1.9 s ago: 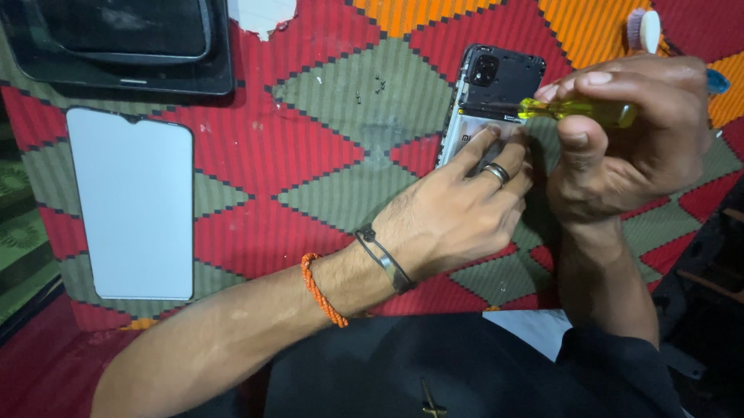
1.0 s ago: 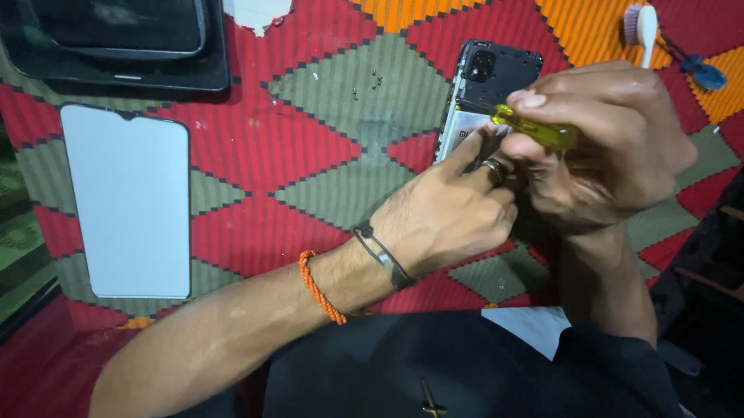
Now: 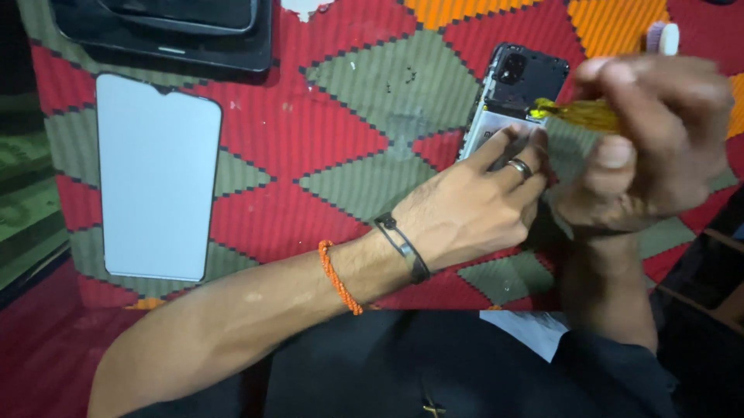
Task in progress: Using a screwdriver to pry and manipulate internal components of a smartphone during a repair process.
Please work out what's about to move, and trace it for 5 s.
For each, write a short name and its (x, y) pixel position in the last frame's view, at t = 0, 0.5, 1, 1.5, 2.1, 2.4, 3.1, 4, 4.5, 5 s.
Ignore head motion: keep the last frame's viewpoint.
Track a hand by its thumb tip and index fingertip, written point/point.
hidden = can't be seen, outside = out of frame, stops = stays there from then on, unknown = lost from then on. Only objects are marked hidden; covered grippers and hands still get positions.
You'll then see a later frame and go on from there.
yellow-handled screwdriver: (560, 111) (556, 111) (562, 106) (552, 115) (554, 112) (556, 114) (394, 107) (610, 77) (660, 91) (646, 103)
left hand: (526, 195)/(522, 194) (526, 191)/(525, 184) (524, 196)/(522, 186) (522, 192)/(519, 190) (520, 193)/(513, 195) (518, 196)/(524, 189) (511, 209)/(516, 205) (528, 196)/(525, 184) (570, 147)/(570, 126) (586, 140)/(590, 114)
right hand: (612, 152)/(592, 81) (598, 103)/(602, 98) (596, 112)/(612, 81) (573, 115)/(582, 113) (580, 116)/(595, 107) (598, 158)/(594, 113) (456, 168)/(436, 126) (649, 73)/(634, 34) (704, 86)/(717, 37) (683, 95)/(690, 69)

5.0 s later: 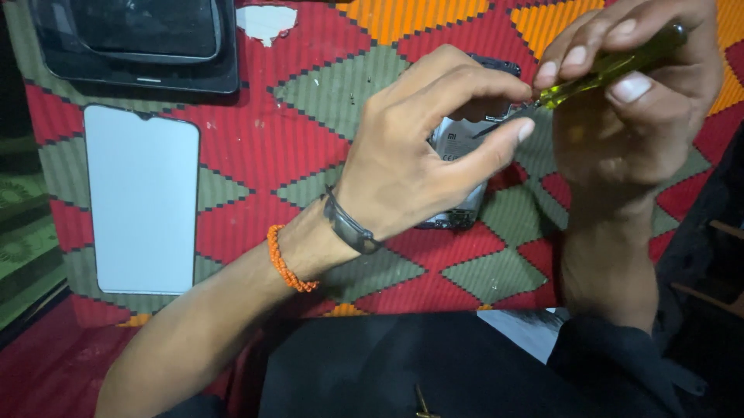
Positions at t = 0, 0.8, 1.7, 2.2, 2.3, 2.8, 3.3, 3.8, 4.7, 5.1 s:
yellow-handled screwdriver: (581, 82) (560, 87) (579, 79) (580, 79) (573, 84) (561, 94) (557, 96) (556, 93) (567, 85) (570, 76)
left hand: (525, 119)/(524, 95) (517, 107)/(515, 103) (438, 42)/(438, 37) (375, 47)/(369, 29) (428, 62)/(418, 41) (504, 122)/(503, 116) (501, 122)/(493, 122) (517, 124)/(512, 109) (437, 57)/(431, 60) (329, 48)/(329, 46)
right hand: (615, 73)/(617, 48) (590, 79)/(593, 48) (614, 71)/(608, 39) (615, 78)/(608, 36) (610, 79)/(604, 42) (591, 85)/(595, 53) (589, 86)/(594, 50) (585, 80)/(593, 40) (595, 78)/(601, 34) (602, 76)/(599, 29)

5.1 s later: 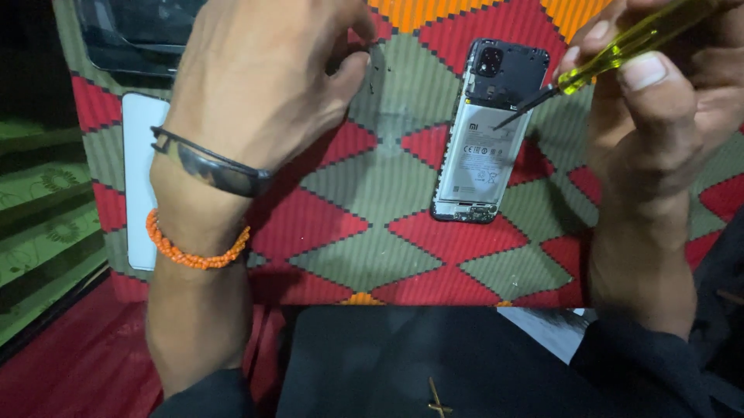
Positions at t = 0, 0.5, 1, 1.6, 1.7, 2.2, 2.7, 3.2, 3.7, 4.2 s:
yellow-handled screwdriver: (599, 65) (591, 82) (573, 60) (549, 75) (548, 75) (541, 76) (532, 89) (526, 91) (531, 91) (531, 87)
left hand: (347, 41)/(348, 39) (527, 124)/(522, 111) (478, 120)/(473, 124) (521, 173)/(508, 174) (520, 172)/(508, 172) (515, 170)/(503, 178) (514, 175)/(498, 188) (515, 180)/(503, 185) (522, 177)/(510, 182) (522, 177)/(513, 173)
right hand: (635, 65)/(634, 14) (625, 79)/(639, 30) (605, 55)/(636, 23) (563, 81)/(595, 50) (562, 81)/(593, 50) (554, 81)/(589, 54) (535, 103)/(562, 74) (538, 110)/(560, 85) (562, 104)/(567, 85) (551, 101)/(589, 81)

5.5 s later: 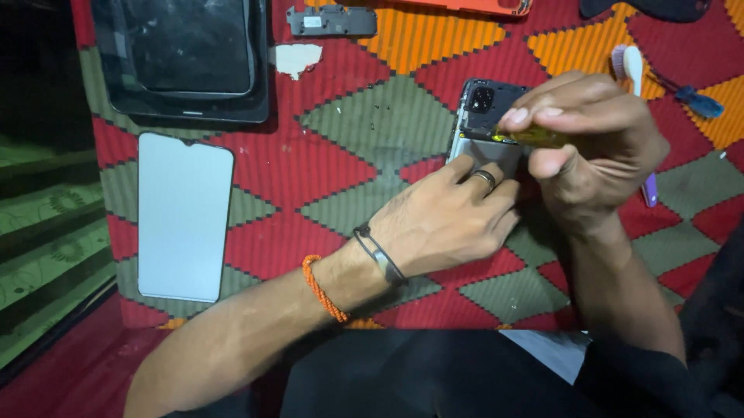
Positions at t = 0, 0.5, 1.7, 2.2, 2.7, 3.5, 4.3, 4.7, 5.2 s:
right hand: (539, 164)/(547, 123) (535, 153)/(530, 125) (533, 146)/(536, 98) (534, 153)/(534, 122) (529, 159)/(533, 121) (522, 161)/(539, 121) (526, 157)/(543, 117) stops

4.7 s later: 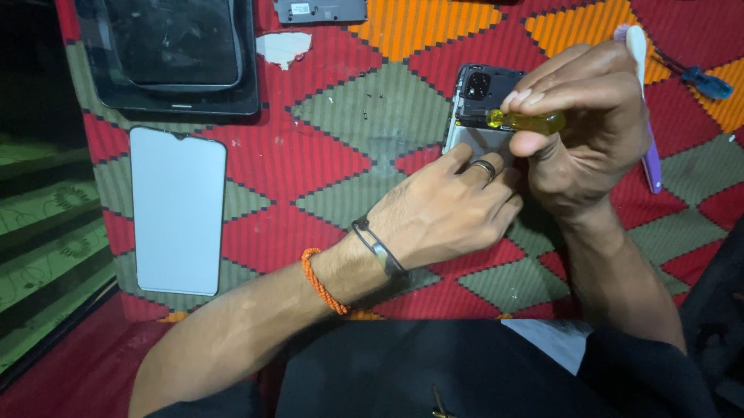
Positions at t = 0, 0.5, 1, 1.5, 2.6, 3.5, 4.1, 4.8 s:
yellow-handled screwdriver: (514, 121) (515, 120) (514, 120) (514, 124) (622, 99) (450, 79) (449, 79) (642, 123)
left hand: (506, 188)/(498, 197) (508, 190)/(505, 191) (509, 189)/(506, 191) (505, 190)/(506, 188) (508, 190)/(494, 200) (503, 200)/(497, 205) (503, 196)/(489, 212) (502, 147)/(505, 111)
right hand: (520, 146)/(538, 102) (517, 143)/(541, 100) (517, 144)/(540, 107) (513, 145)/(536, 106) (663, 138)/(668, 82) (458, 74)/(468, 43) (461, 76)/(470, 49) (716, 125)/(698, 98)

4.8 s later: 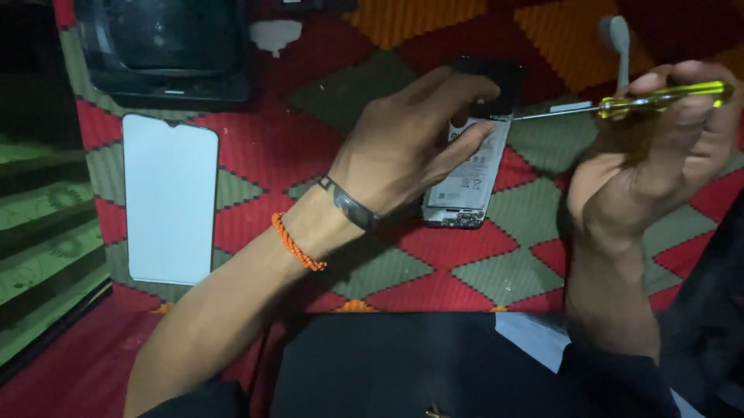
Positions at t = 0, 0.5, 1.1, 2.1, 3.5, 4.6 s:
yellow-handled screwdriver: (625, 104) (612, 110) (609, 114) (605, 116) (607, 124) (605, 122)
left hand: (488, 130)/(491, 93) (500, 137)/(497, 109) (498, 134)/(495, 114) (502, 133)/(498, 117) (500, 128)/(502, 111) (501, 125)/(503, 112)
right hand: (695, 103)/(679, 78) (676, 104)/(660, 87) (671, 108)/(656, 91) (664, 109)/(652, 98) (667, 120)/(665, 103) (661, 118)/(661, 110)

